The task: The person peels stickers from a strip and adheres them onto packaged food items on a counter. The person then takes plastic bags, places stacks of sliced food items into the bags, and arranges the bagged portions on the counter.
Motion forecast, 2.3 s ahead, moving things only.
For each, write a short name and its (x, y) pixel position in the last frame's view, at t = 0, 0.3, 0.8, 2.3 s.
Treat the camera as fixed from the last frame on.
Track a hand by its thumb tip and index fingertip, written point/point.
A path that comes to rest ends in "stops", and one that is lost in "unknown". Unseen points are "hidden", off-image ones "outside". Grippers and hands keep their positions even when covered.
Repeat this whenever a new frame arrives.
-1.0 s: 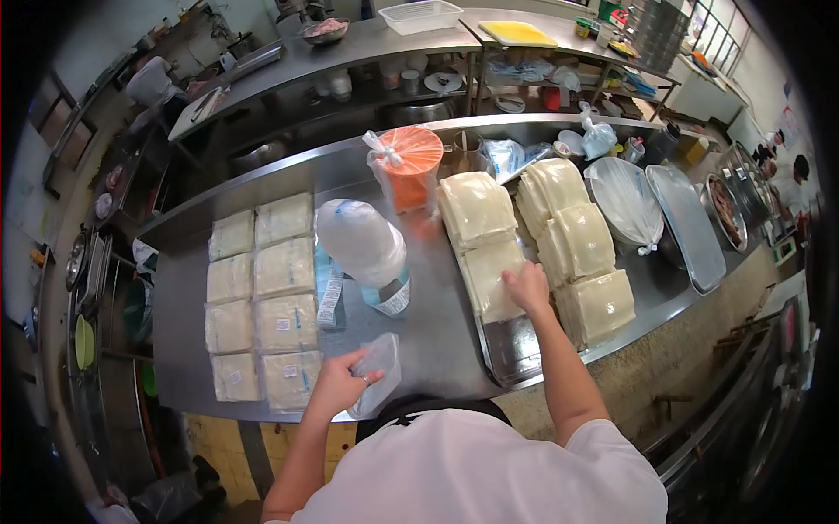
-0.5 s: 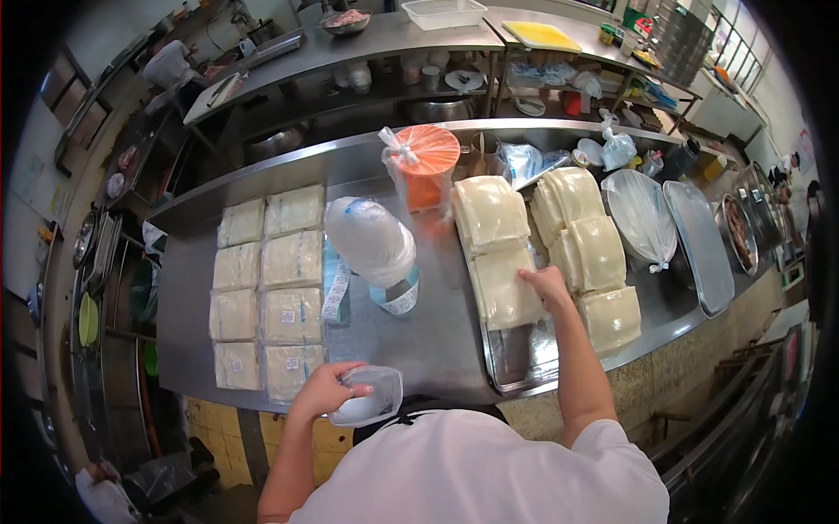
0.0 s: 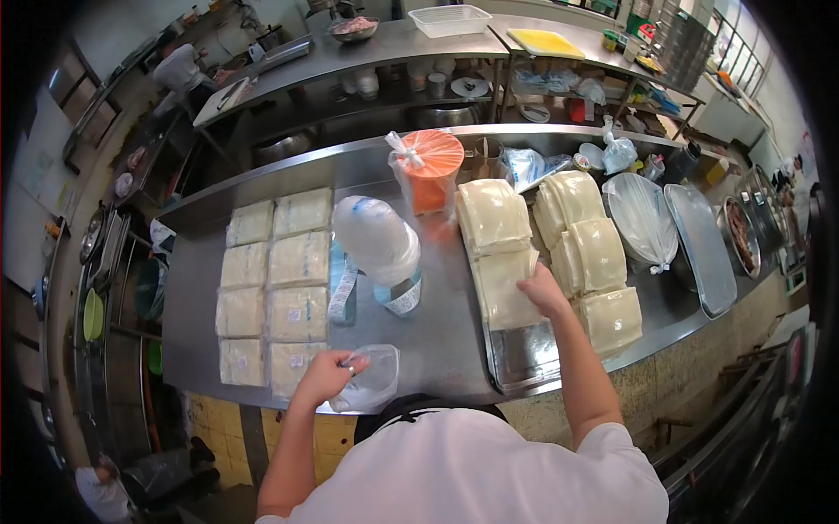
clear plastic bag: (370, 377) (361, 354) (359, 329) (363, 386)
stack of pale dough sheets: (509, 288) (530, 286) (399, 415) (416, 392)
left hand: (366, 365)/(361, 367) (354, 333)/(353, 341) (335, 317)/(334, 312) (432, 412)/(430, 400)
right hand: (517, 282)/(517, 270) (550, 276)/(547, 263) (428, 427)/(409, 382) (422, 386)/(412, 373)

